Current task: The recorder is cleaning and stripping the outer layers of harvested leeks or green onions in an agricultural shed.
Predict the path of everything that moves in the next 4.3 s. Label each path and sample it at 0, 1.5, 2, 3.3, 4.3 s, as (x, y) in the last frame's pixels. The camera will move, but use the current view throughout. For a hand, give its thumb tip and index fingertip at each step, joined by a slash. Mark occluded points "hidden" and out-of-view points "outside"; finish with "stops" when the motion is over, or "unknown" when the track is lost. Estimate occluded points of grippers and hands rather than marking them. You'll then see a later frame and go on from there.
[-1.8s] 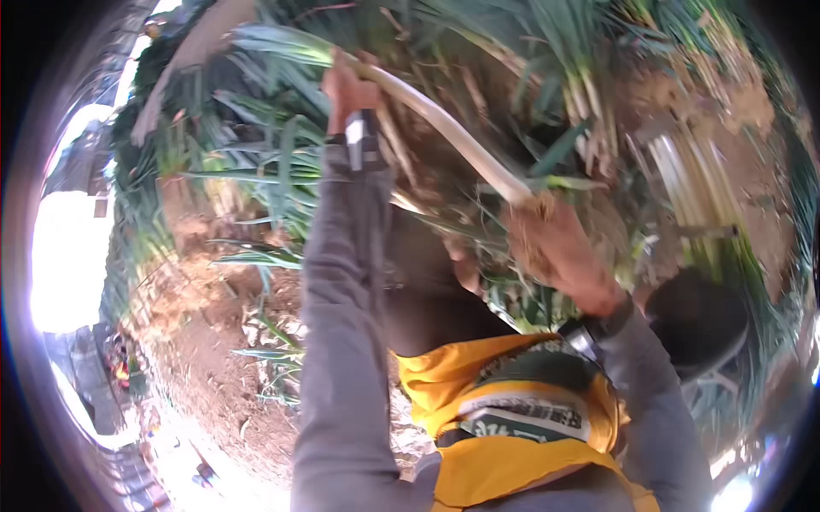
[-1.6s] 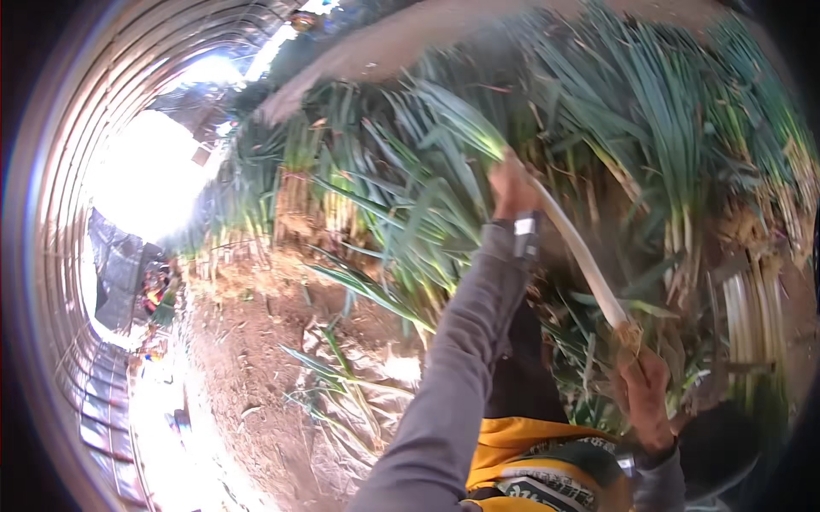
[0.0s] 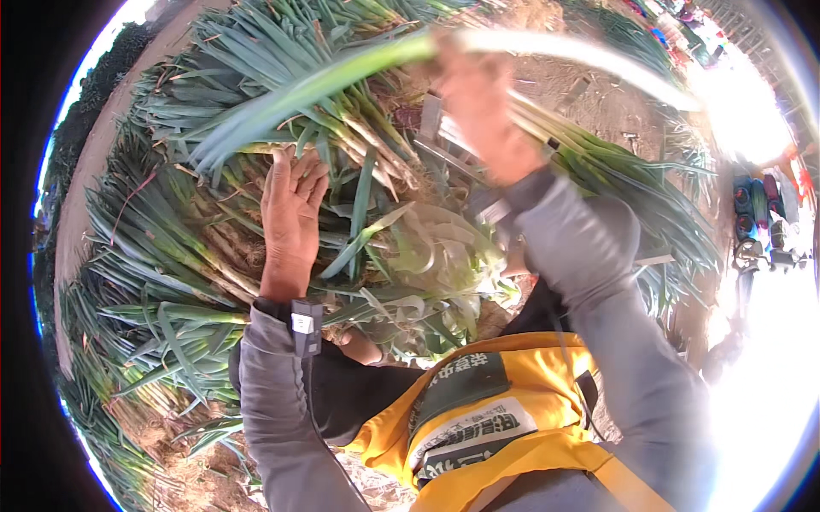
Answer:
peeled leek with long white stalk: (455, 44) (547, 152) hidden hidden hidden
thick leek with green leaves and roots: hidden hidden hidden (220, 253) (271, 198)
left hand: (278, 158)/(299, 151) (345, 197)/(354, 198) (387, 254)/(397, 253) (200, 246)/(208, 233) (222, 167)/(253, 146)
right hand: (433, 52)/(424, 48) (544, 180)/(539, 176) (547, 87)/(542, 76) (297, 242)/(310, 243) (264, 197)/(271, 181)

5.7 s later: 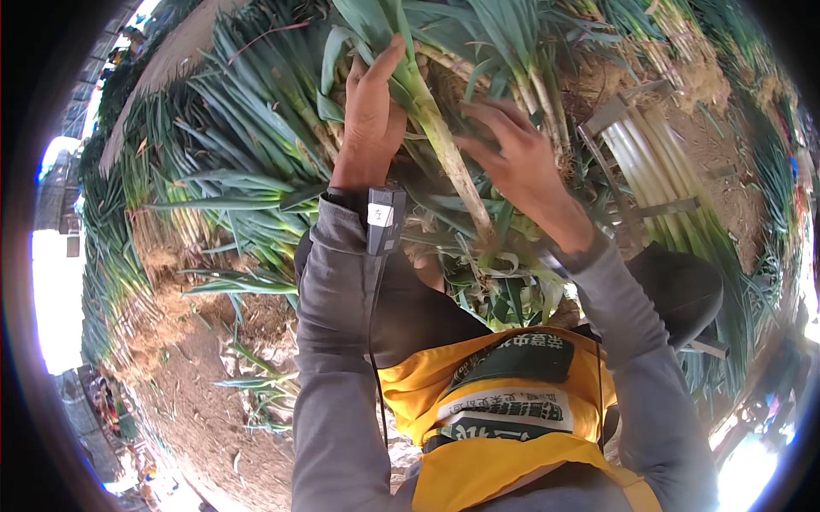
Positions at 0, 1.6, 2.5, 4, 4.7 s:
thick leek with green leaves and roots: (423, 105) (432, 106) (406, 86) (372, 97) (395, 82)
left hand: (398, 41)/(403, 33) (401, 39)/(409, 28) (366, 28)/(373, 16) (307, 17)/(314, 15) (325, 25)/(333, 20)
right hand: (462, 142)/(469, 110) (468, 130)/(470, 113) (529, 184)/(526, 165) (495, 196)/(496, 177) (466, 148)/(471, 124)

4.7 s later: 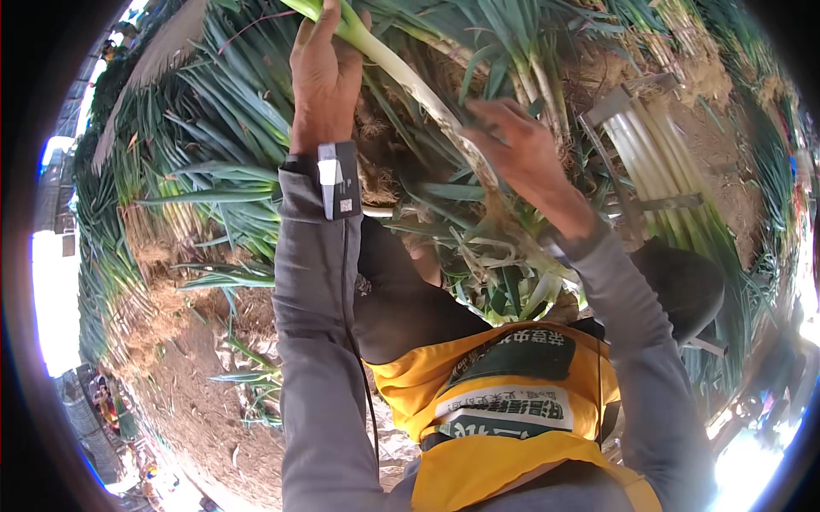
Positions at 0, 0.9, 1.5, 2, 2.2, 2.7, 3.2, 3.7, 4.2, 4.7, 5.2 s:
thick leek with green leaves and roots: (395, 67) (416, 84) (414, 63) (401, 68) (412, 71) (390, 72) (412, 62) (442, 81) (449, 98) (409, 75) (458, 74)
left hand: (322, 7)/(330, 2) outside outside outside outside outside (373, 4)/outside (411, 8)/(435, 2) (411, 9)/(432, 7) (358, 3)/(360, 0) outside
right hand: (469, 137)/(474, 112) (444, 122)/(449, 123) (444, 98)/(448, 93) (494, 133)/(491, 121) (459, 116)/(465, 98) (457, 135)/(464, 143) (468, 73)/(476, 52) (435, 26)/(447, 24) (431, 63)/(440, 47) (522, 192)/(528, 177) (446, 59)/(454, 35)

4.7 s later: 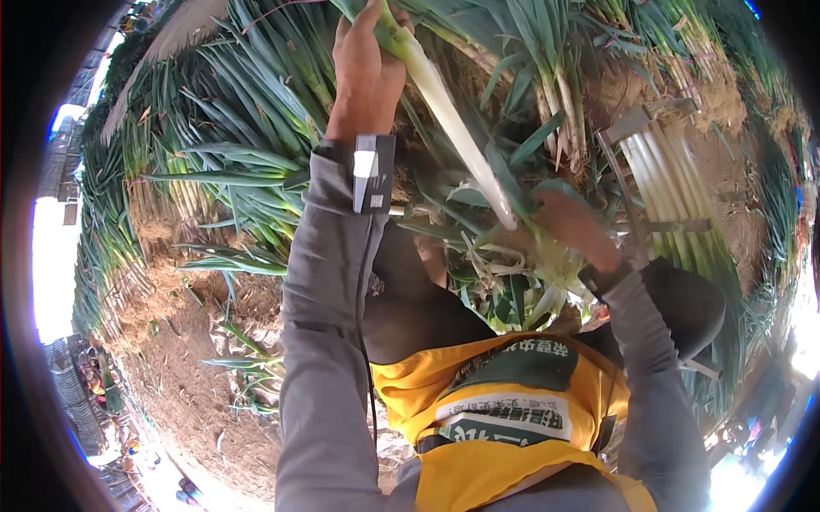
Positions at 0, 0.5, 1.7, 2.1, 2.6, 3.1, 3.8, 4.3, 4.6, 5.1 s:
thick leek with green leaves and roots: (425, 79) (475, 81) (377, 70) (433, 71) (416, 66) (413, 77) (388, 78) (363, 85) (369, 84) (369, 97)
left hand: (379, 3)/outside outside (324, 2)/outside (405, 5)/outside outside outside outside (251, 25)/(277, 16) (263, 11)/(282, 8) (275, 19)/(282, 20)
right hand: (529, 202)/(535, 188) (466, 66)/(474, 42) (491, 161)/(495, 143) (430, 69)/(438, 50) (475, 73)/(470, 77) (508, 164)/(501, 168) (479, 178)/(483, 146) (473, 167)/(467, 159) (514, 235)/(516, 214) (483, 220)/(479, 209)

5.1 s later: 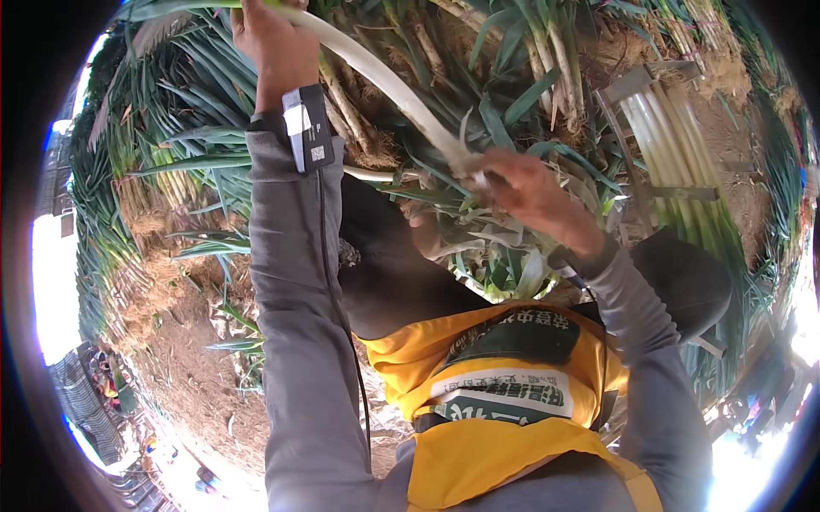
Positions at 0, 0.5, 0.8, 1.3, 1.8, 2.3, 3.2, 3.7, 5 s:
thick leek with green leaves and roots: (352, 54) (365, 34) (363, 24) (370, 18) (357, 24) (332, 31) (364, 43) (379, 13) (401, 22)
left hand: outside outside outside outside outside outside (273, 7)/(293, 7) outside outside
right hand: (481, 182)/(477, 170) (461, 127)/(470, 108) (465, 104)/(473, 89) (441, 99)/(449, 93) (469, 112)/(473, 111) (513, 143)/(509, 107) (593, 242)/(594, 223) (544, 170)/(542, 144) (766, 232)/(748, 183)

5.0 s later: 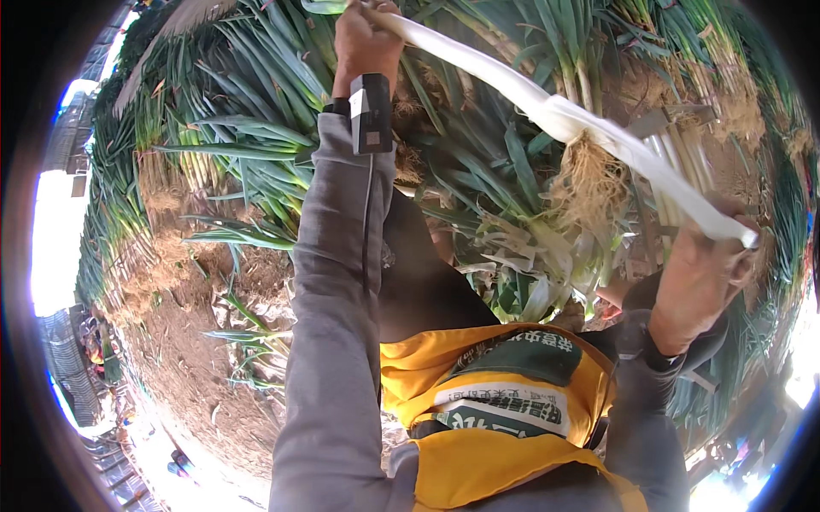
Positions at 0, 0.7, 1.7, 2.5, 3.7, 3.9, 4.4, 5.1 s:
thick leek with green leaves and roots: (436, 45) (388, 24) (390, 28) (469, 26) (335, 39) (338, 17) (337, 16) (375, 13)
left hand: (330, 3)/(338, 6) outside outside outside (313, 15)/(315, 6) (335, 5)/(331, 2) (353, 11)/(344, 15) outside
right hand: (758, 264)/(744, 219) (498, 153)/(512, 132) (482, 222)/(486, 212) (496, 181)/(509, 181) (454, 125)/(466, 124) (469, 126)/(478, 124) (462, 113)/(466, 99) (541, 88)/(529, 92)

